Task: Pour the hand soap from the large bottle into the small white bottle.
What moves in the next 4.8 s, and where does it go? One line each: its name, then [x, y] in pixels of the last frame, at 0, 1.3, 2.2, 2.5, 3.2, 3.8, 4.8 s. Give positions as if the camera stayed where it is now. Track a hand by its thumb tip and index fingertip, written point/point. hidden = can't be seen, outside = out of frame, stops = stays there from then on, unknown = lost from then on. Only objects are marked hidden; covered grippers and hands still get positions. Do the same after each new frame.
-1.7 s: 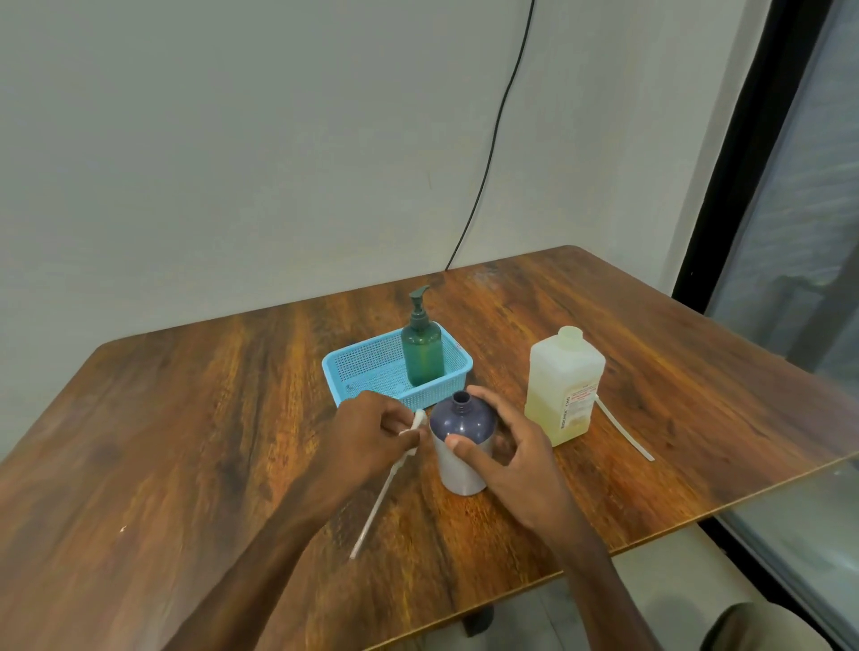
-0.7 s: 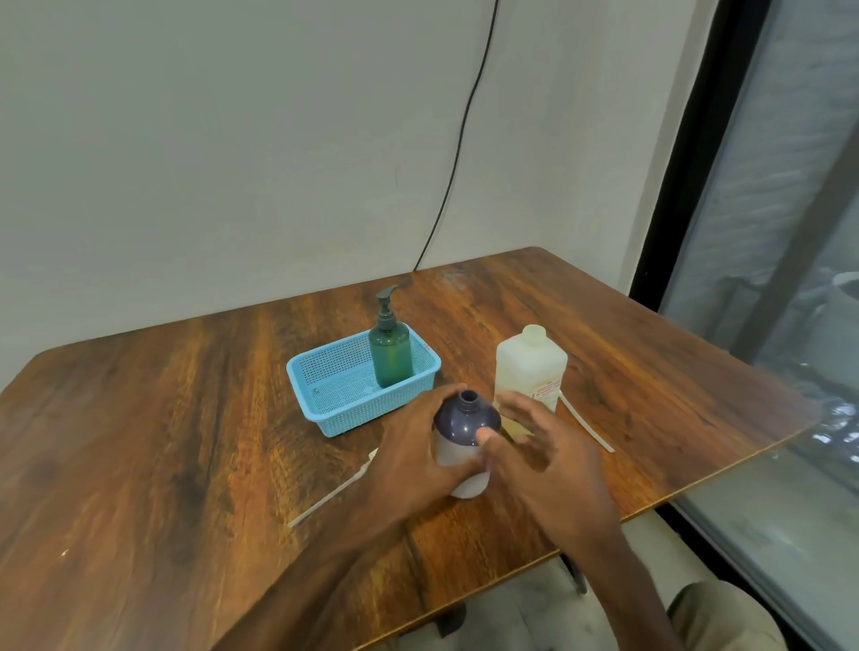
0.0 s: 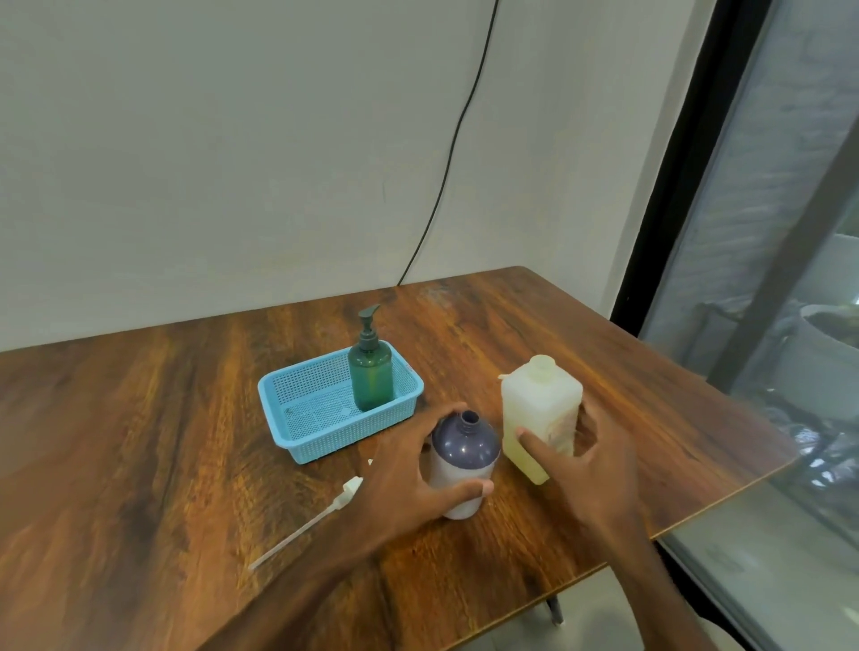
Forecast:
large translucent soap bottle: [540, 419] [554, 437] [565, 418] [565, 415] [565, 414] [565, 412] [570, 403]
left hand: [495, 487]/[464, 406] [492, 508]/[458, 416] [491, 507]/[462, 428] stops
right hand: [520, 436]/[562, 384] [547, 485]/[556, 401] [552, 468]/[555, 383] [552, 464]/[554, 382] [554, 462]/[553, 381] [553, 461]/[553, 379] [556, 452]/[556, 372]

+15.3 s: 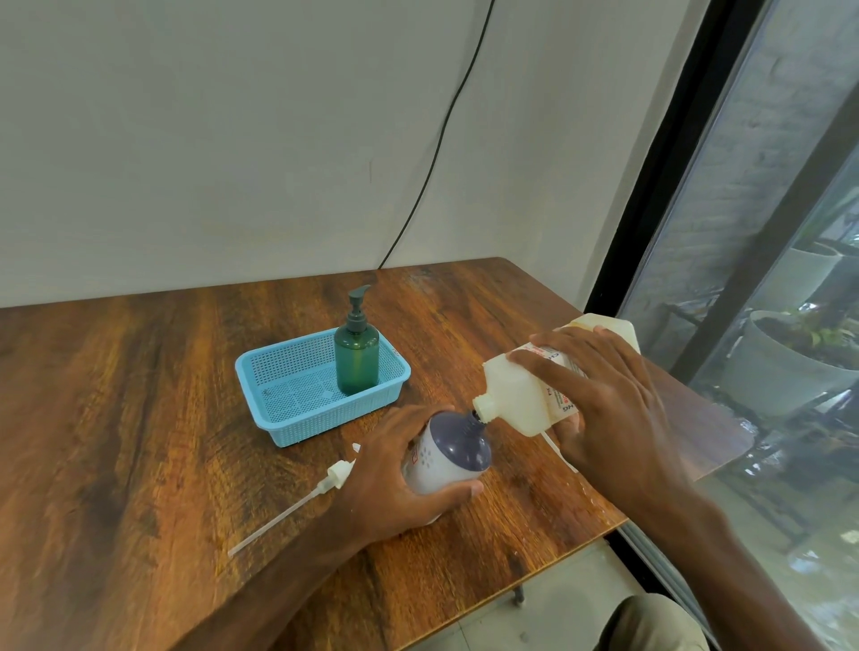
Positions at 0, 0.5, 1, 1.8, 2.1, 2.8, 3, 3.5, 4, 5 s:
small white bottle with purple top: [446, 455] [446, 456] [445, 457] [436, 457] [431, 453] [424, 455] [424, 455] [424, 453] [426, 453] [434, 449]
large translucent soap bottle: [552, 377] [552, 376] [548, 370] [527, 345] [507, 331] [472, 317] [475, 317] [465, 316] [467, 313] [506, 387]
left hand: [480, 486]/[453, 407] [479, 487]/[451, 409] [478, 486]/[451, 409] [469, 470]/[445, 401] [462, 462]/[436, 396] [459, 457]/[428, 389] [459, 459]/[430, 389] [459, 458]/[427, 390] [459, 459]/[427, 390] [464, 463]/[432, 392]
right hand: [541, 430]/[529, 356] [542, 431]/[528, 354] [537, 429]/[526, 355] [521, 403]/[485, 335] [517, 395]/[468, 330] [506, 393]/[440, 341] [507, 386]/[439, 338] [485, 375]/[411, 332] [489, 378]/[418, 330] [495, 401]/[523, 346]

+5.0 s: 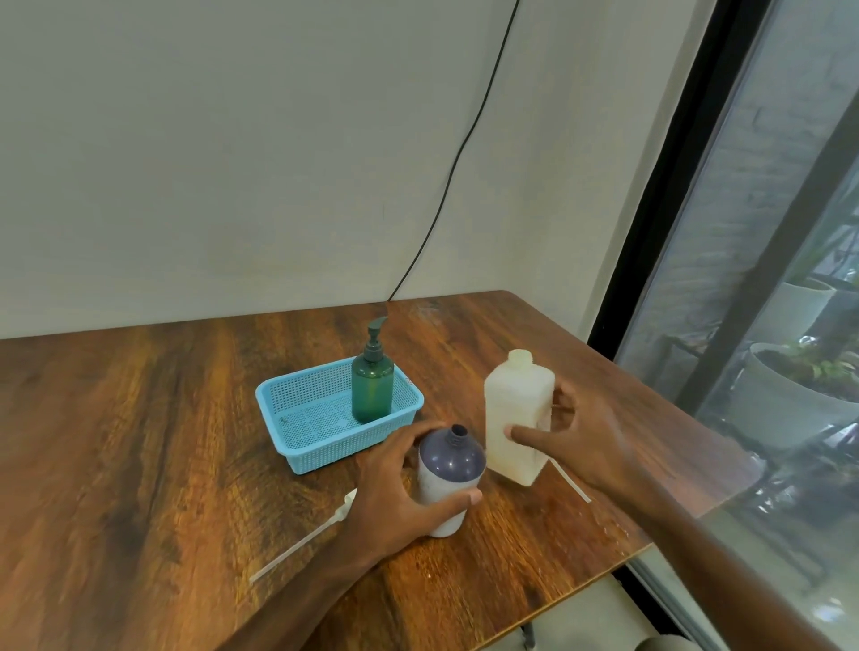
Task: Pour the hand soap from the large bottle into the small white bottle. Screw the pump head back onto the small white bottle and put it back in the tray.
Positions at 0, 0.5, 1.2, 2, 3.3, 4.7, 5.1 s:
white pump head with tube: [341, 513] [341, 513] [352, 496] [531, 396] [453, 426] stops
left hand: [479, 494]/[446, 423] [474, 511]/[437, 415] [374, 496]/[366, 467] [528, 435]/[489, 381] [476, 485]/[452, 427] stops
right hand: [507, 432]/[532, 378] [504, 461]/[554, 414] [500, 529]/[511, 508] [540, 399]/[543, 376] [438, 440]/[460, 414] [446, 440]/[446, 414] [432, 453]/[462, 413]

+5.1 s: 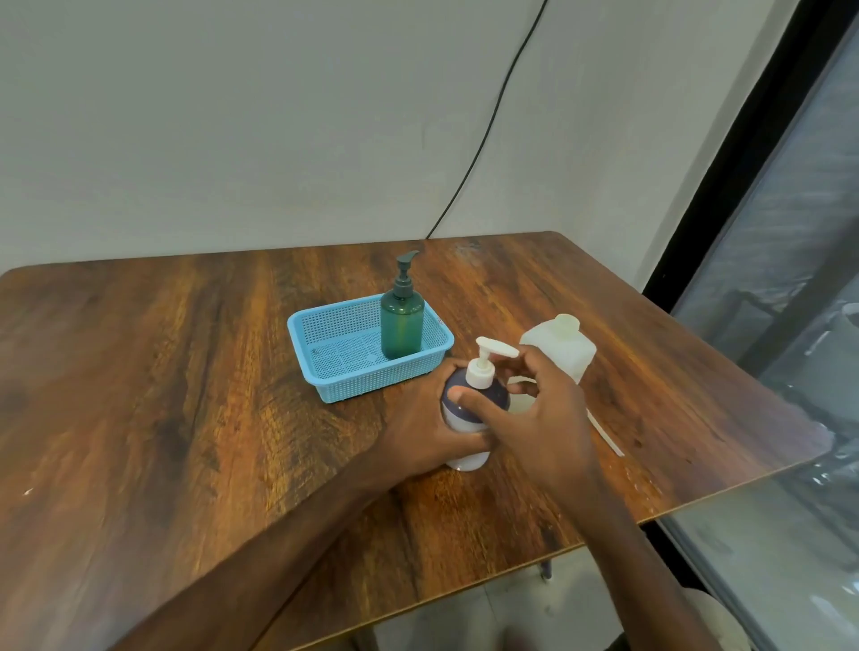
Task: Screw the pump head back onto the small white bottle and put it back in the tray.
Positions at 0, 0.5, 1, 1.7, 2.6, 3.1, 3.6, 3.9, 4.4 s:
small white bottle with purple top: [471, 420] [469, 419] [469, 420] [469, 420] [472, 426] [468, 430] [468, 428] [443, 421] [345, 316]
white pump head with tube: [481, 369] [478, 368] [480, 369] [478, 370] [481, 374] [481, 375] [481, 375] [449, 371] [341, 269]
left hand: [505, 427]/[487, 366] [505, 424]/[488, 361] [506, 426]/[488, 366] [504, 427]/[482, 364] [504, 436]/[493, 361] [493, 438]/[491, 374] [494, 451]/[485, 389] [472, 449]/[451, 383] [375, 338]/[336, 292]
right hand: [457, 392]/[493, 354] [461, 383]/[493, 339] [458, 383]/[497, 330] [464, 382]/[486, 340] [473, 384]/[459, 371] [467, 383]/[463, 365] [467, 383]/[470, 358] [505, 394]/[477, 382] [428, 397]/[421, 387]

